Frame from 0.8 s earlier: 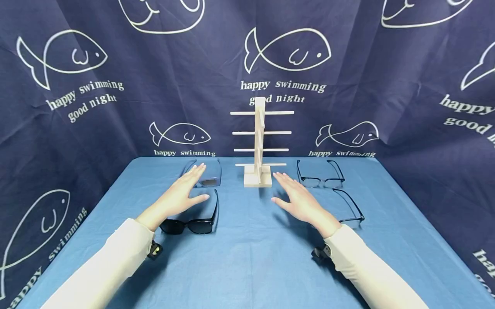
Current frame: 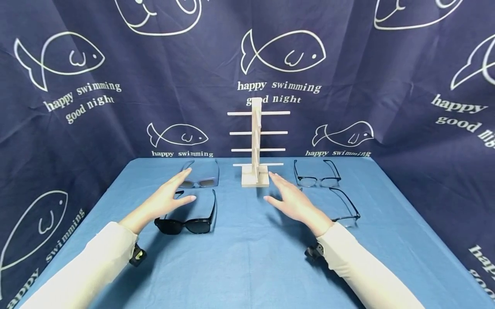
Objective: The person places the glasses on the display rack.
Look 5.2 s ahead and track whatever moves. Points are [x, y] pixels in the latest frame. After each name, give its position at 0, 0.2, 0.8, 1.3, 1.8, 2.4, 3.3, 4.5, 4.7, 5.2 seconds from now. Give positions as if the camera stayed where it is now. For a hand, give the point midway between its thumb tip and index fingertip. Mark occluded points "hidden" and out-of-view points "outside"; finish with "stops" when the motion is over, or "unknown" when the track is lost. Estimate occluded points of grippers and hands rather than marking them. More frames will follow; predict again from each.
left hand: [197, 183] [195, 181] [189, 185] [183, 188] [178, 191] [172, 197] [169, 202] [166, 208] [166, 209] [164, 212]
right hand: [271, 184] [269, 184] [264, 182] [261, 183] [255, 181] [248, 187] [237, 193] [225, 201] [221, 205] [217, 212]

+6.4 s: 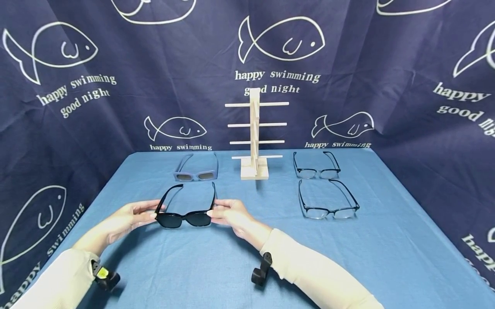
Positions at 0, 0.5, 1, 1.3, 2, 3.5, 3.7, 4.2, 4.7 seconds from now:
black sunglasses: [184, 216] [188, 212] [189, 207] [189, 206] [192, 204] [202, 202] [203, 202] [207, 201] [209, 199]
left hand: [161, 209] [164, 204] [166, 202] [166, 200] [168, 198] [176, 195] [177, 195] [181, 194] [183, 193]
right hand: [215, 209] [219, 203] [220, 198] [222, 196] [225, 195] [235, 193] [236, 192] [239, 191] [243, 190]

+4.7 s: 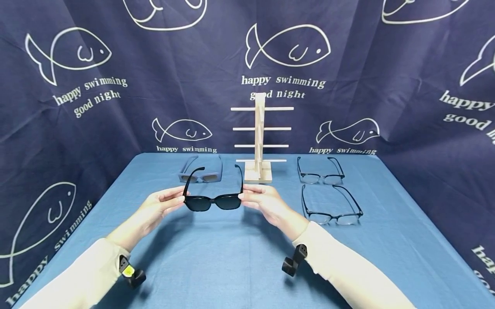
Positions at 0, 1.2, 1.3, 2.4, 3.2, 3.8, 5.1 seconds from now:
black sunglasses: [213, 200] [222, 196] [222, 196] [230, 194] [236, 193] [240, 193] [253, 186]
left hand: [188, 193] [198, 188] [198, 188] [206, 187] [212, 186] [217, 185] [229, 179]
right hand: [246, 192] [256, 189] [256, 189] [263, 187] [269, 186] [273, 185] [286, 180]

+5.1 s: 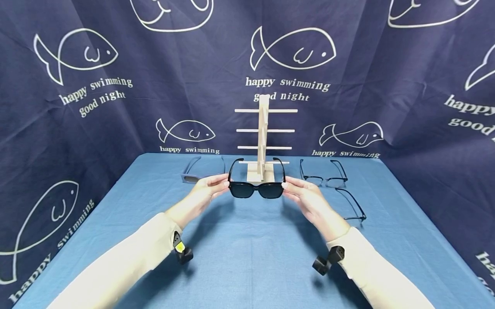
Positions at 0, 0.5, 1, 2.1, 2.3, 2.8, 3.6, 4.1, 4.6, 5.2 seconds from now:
black sunglasses: [256, 188] [259, 188] [261, 187] [261, 183] [261, 181] [262, 180] [262, 178] stops
left hand: [232, 180] [236, 180] [237, 179] [239, 176] [239, 176] [240, 175] [242, 173] stops
right hand: [289, 182] [292, 181] [293, 180] [294, 177] [294, 175] [293, 174] [292, 172] stops

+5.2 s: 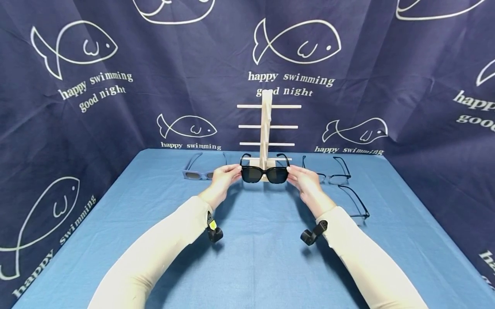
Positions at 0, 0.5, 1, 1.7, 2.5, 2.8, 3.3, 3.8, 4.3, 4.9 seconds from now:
left hand: [245, 167] [245, 166] [245, 166] [240, 164] [240, 164] [241, 164] [243, 165] [250, 166] [256, 167] [263, 169]
right hand: [294, 167] [294, 167] [294, 167] [299, 166] [302, 166] [303, 166] [305, 165] [310, 167] [313, 168] [317, 168]

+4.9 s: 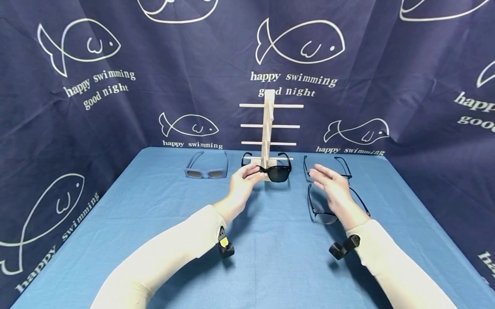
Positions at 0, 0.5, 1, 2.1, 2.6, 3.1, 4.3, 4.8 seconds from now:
left hand: [265, 168] [270, 171] [275, 171] [288, 174] [295, 180] [303, 187] [316, 204] [319, 208]
right hand: [318, 168] [325, 170] [331, 172] [354, 175] [364, 180] [367, 190] [374, 208] [374, 211]

